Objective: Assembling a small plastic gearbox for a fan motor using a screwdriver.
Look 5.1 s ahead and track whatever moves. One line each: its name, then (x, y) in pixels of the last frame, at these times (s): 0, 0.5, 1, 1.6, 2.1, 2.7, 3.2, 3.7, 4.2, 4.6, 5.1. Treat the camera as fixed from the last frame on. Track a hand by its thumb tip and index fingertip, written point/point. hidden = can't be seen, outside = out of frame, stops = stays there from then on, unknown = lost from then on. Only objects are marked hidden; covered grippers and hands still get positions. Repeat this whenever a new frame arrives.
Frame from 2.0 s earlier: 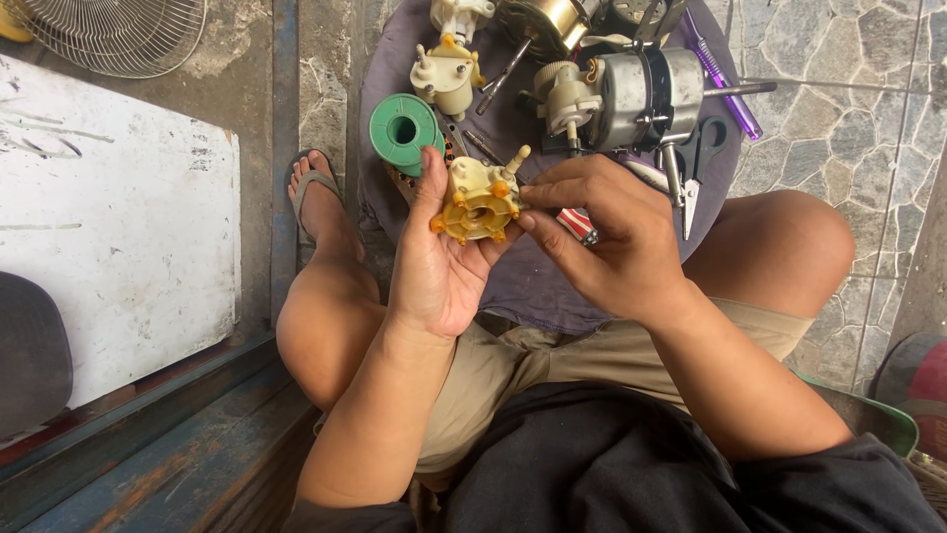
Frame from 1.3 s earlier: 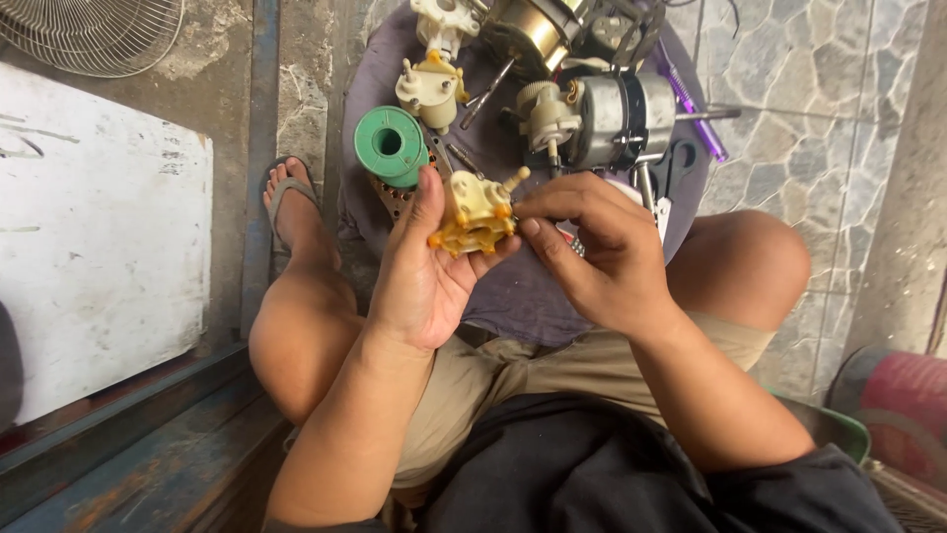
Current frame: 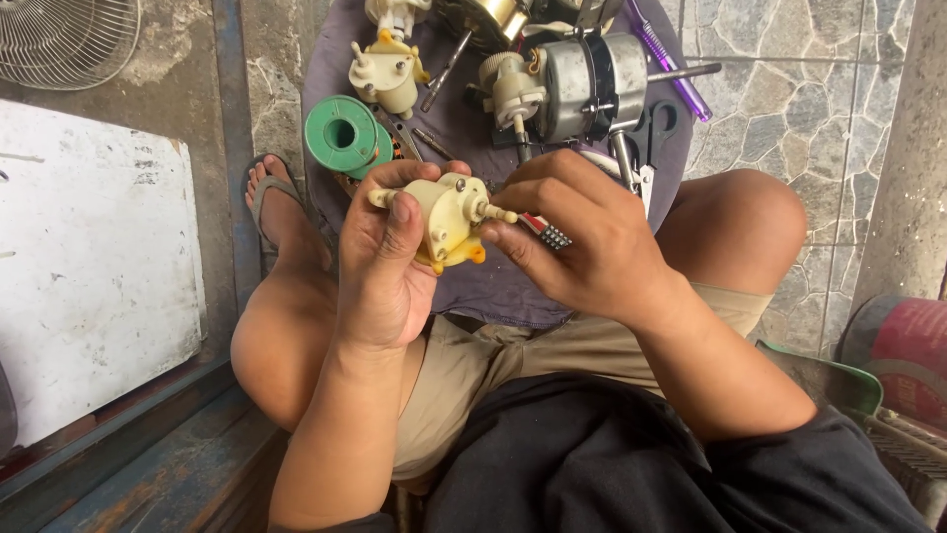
cream plastic gearbox with orange tabs: (447, 219) (449, 219) (436, 220) (396, 205) (415, 180) (442, 188) (442, 196) (446, 199) (448, 199) (449, 199) (418, 183)
left hand: (404, 198)/(428, 172) (420, 219)/(429, 173) (397, 223)/(410, 176) (325, 196)/(373, 159) (392, 202)/(390, 136) (462, 230)/(416, 157) (464, 236)/(419, 165) (469, 241)/(428, 170) (467, 242)/(434, 169) (466, 241)/(431, 165) (443, 218)/(394, 148)
right hand: (490, 214)/(497, 207) (503, 222)/(504, 200) (495, 210)/(499, 212) (466, 236)/(465, 227) (517, 234)/(528, 211) (486, 233)/(491, 220) (495, 240)/(497, 228) (495, 241)/(499, 225) (480, 240)/(496, 217) (481, 245)/(489, 223) (519, 201)/(517, 184)

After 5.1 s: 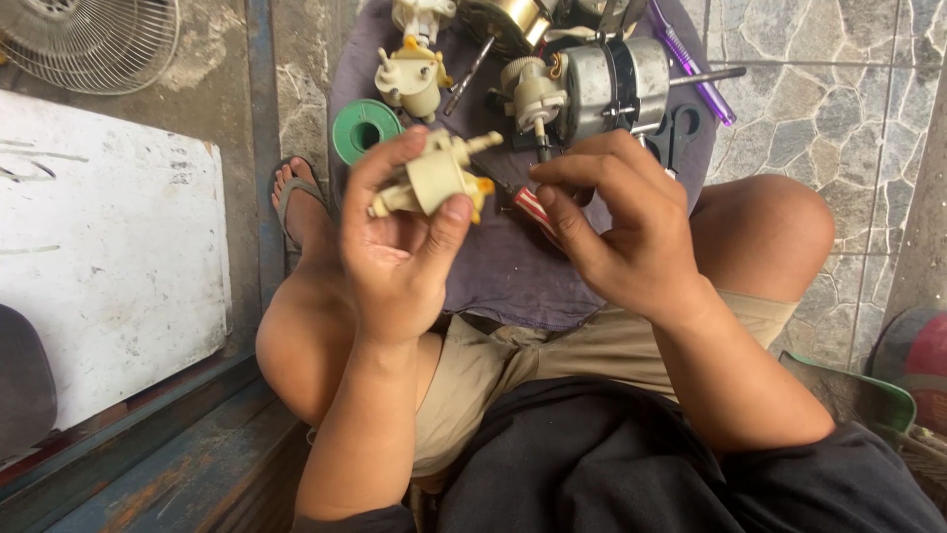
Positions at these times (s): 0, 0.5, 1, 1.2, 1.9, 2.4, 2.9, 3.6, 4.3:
cream plastic gearbox with orange tabs: (441, 175) (439, 173) (434, 179) (434, 185) (473, 208) stops
left hand: (464, 210)/(419, 140) (462, 203)/(416, 139) (443, 212)/(409, 148) (432, 222)/(404, 144) (479, 251)/(448, 170) (490, 254)/(452, 175) (494, 251)/(456, 180) stops
right hand: (540, 195)/(538, 178) (582, 212)/(568, 173) (563, 195)/(567, 176) (585, 207)/(579, 192) (524, 262)/(520, 251) (523, 264)/(521, 249) (516, 266)/(515, 255) (515, 260)/(516, 238) (513, 263)/(516, 238)

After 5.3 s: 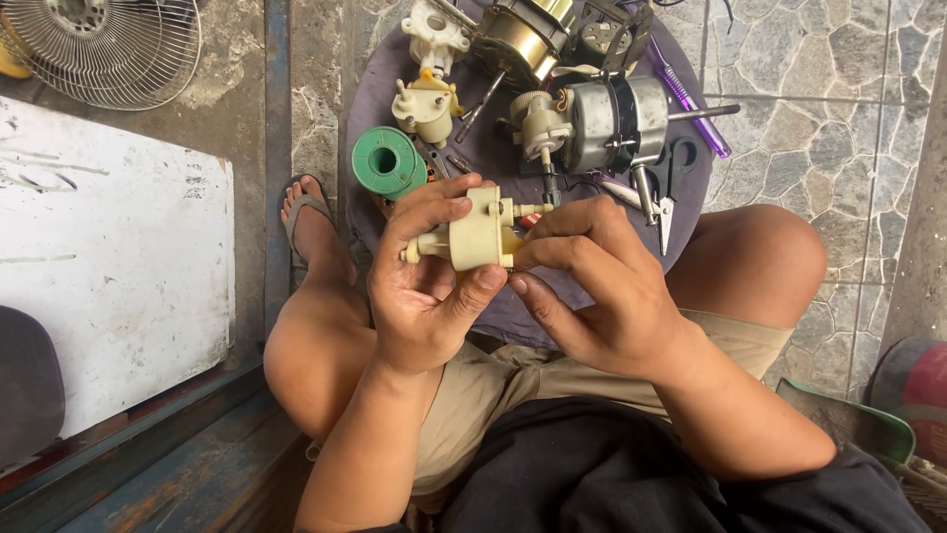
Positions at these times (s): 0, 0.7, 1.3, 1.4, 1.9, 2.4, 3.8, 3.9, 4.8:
cream plastic gearbox with orange tabs: (479, 232) (481, 232) (482, 232) (476, 227) (407, 200) (404, 229) (460, 224) stops
small dark screw: hidden hidden hidden hidden (391, 229) (380, 256) hidden hidden hidden
left hand: (500, 273)/(463, 208) (502, 273)/(466, 209) (503, 271)/(467, 207) (491, 268)/(458, 195) (361, 209)/(369, 142) (355, 227)/(389, 148) (465, 249)/(429, 169) (470, 250)/(430, 168) (476, 256)/(435, 177)
right hand: (517, 279)/(522, 258) (514, 273)/(518, 250) (512, 272)/(523, 258) (505, 268)/(518, 249) (532, 238)/(523, 221) (507, 253)/(504, 241) (521, 280)/(530, 257) (514, 268)/(519, 246) (512, 257)/(507, 243)

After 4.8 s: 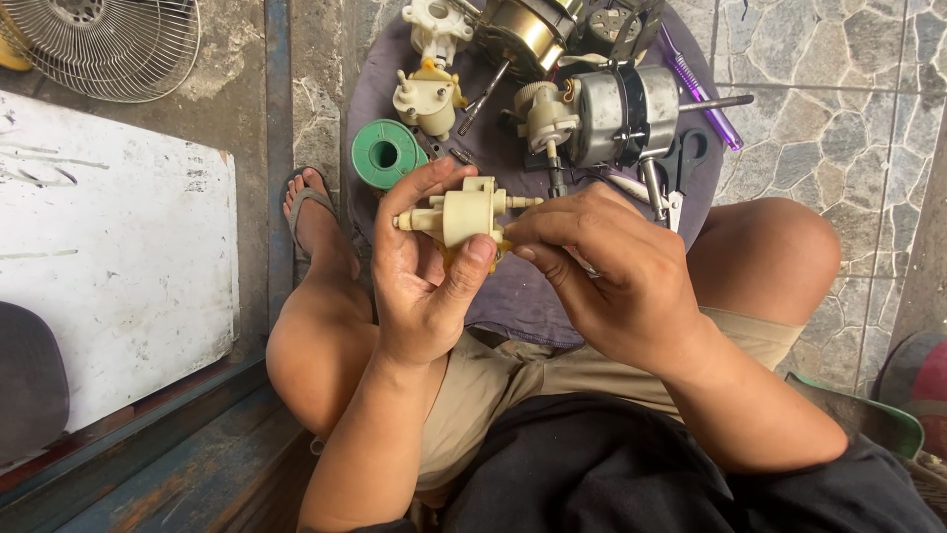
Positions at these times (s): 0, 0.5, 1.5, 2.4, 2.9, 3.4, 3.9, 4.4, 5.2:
cream plastic gearbox with orange tabs: (471, 216) (476, 216) (481, 220) (469, 221) (475, 226) (481, 225) (427, 214) (374, 213) (328, 202)
red-handled screwdriver: (533, 212) (533, 212) (533, 212) (533, 212) (533, 212) (533, 212) (533, 212) (526, 214) (524, 270)
small dark screw: hidden hidden hidden hidden hidden hidden (426, 245) (348, 238) (307, 229)
small silver screw: hidden hidden hidden (511, 244) (519, 249) (519, 249) (430, 223) (352, 216) (316, 207)
left hand: (484, 251)/(441, 170) (491, 252)/(446, 175) (498, 257)/(454, 183) (486, 257)/(445, 180) (493, 261)/(455, 185) (498, 261)/(458, 179) (406, 230)/(385, 142) (322, 207)/(366, 151) (266, 189)/(282, 138)
right hand: (521, 252)/(516, 238) (524, 251)/(531, 239) (520, 236)/(540, 251) (521, 257)/(520, 237) (528, 263)/(529, 237) (519, 255)/(526, 238) (557, 236)/(566, 227) (553, 244)/(541, 219) (561, 301)/(554, 259)

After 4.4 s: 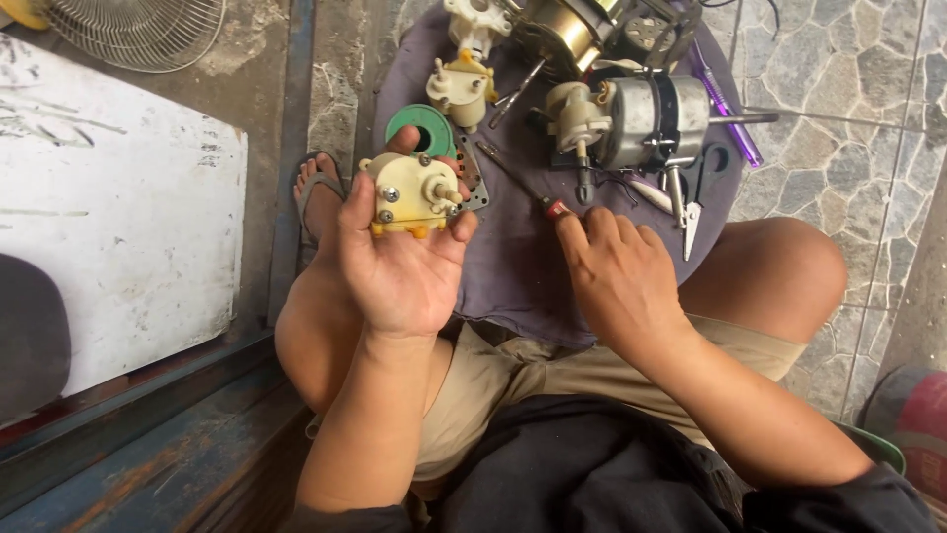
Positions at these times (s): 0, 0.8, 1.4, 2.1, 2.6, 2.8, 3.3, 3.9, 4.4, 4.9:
cream plastic gearbox with orange tabs: (413, 192) (369, 177) (371, 183) (389, 191) (387, 189) (387, 188) (397, 194) (404, 195) (408, 200) (435, 184)
red-handled screwdriver: (555, 209) (559, 261) (550, 256) (555, 261) (554, 258) (553, 265) (559, 265) (559, 271) (565, 275) (577, 258)
small dark screw: (385, 216) (345, 203) (368, 217) (389, 231) (391, 229) (391, 228) (399, 236) (406, 236) (418, 225) (429, 214)
small silver screw: (391, 194) (356, 181) (386, 198) (406, 213) (408, 209) (408, 208) hidden hidden hidden (443, 193)
left hand: (363, 182)/(409, 130) (312, 158)/(329, 108) (337, 174)/(323, 127) (357, 185)/(345, 142) (357, 188)/(346, 137) (359, 185)/(346, 136) (369, 190)/(358, 144) (375, 191)/(367, 145) (383, 196)/(369, 147) (394, 175)/(395, 133)
right hand: (578, 241)/(569, 215) (592, 295)/(591, 252) (582, 281)/(574, 242) (576, 290)/(598, 253) (574, 285)/(582, 248) (564, 301)/(598, 260) (571, 294)/(585, 259) (568, 294)/(581, 266) (574, 297)/(571, 284) (594, 268)/(580, 275)

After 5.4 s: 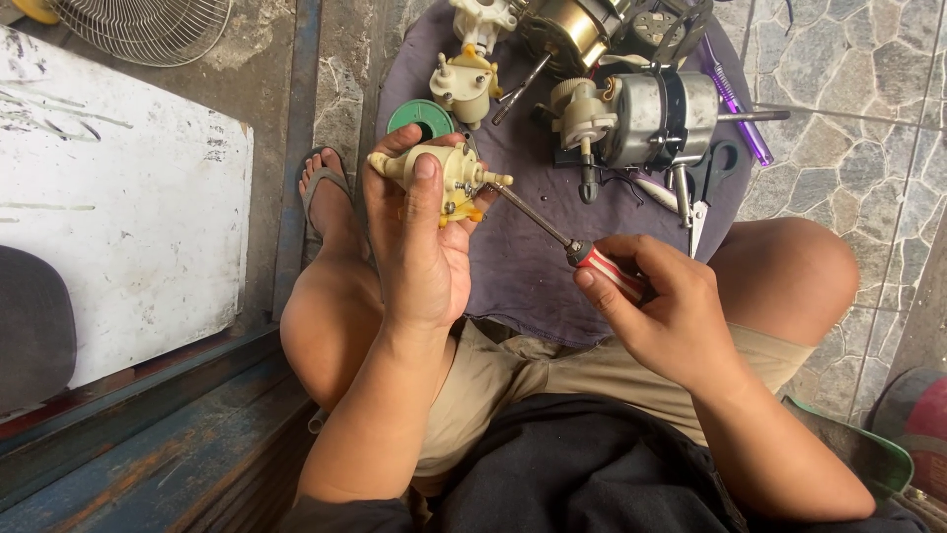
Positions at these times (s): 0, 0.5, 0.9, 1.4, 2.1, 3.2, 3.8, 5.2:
cream plastic gearbox with orange tabs: (447, 181) (445, 182) (438, 179) (410, 186) (412, 185) (415, 192) (422, 195) (403, 194)
red-handled screwdriver: (583, 255) (592, 244) (586, 243) (559, 281) (570, 281) (568, 298) (568, 305) (586, 312)
small dark screw: (448, 207) (447, 208) (433, 207) (411, 218) hidden hidden hidden (393, 231)
small silver screw: (457, 185) (462, 188) (444, 185) (428, 200) hidden hidden (458, 222) (409, 220)
left hand: (427, 174)/(411, 134) (423, 176)/(411, 141) (403, 170)/(407, 135) (377, 167)/(373, 126) (403, 168)/(383, 136) (411, 183)/(395, 144) (417, 190)/(396, 152) (367, 184)/(360, 113)
right hand: (586, 279)/(593, 257) (588, 265)/(620, 248) (587, 283)/(600, 249) (576, 309)/(577, 269) (583, 310)/(586, 271) (568, 328)/(570, 277) (571, 335)/(582, 315) (581, 369)/(572, 297)

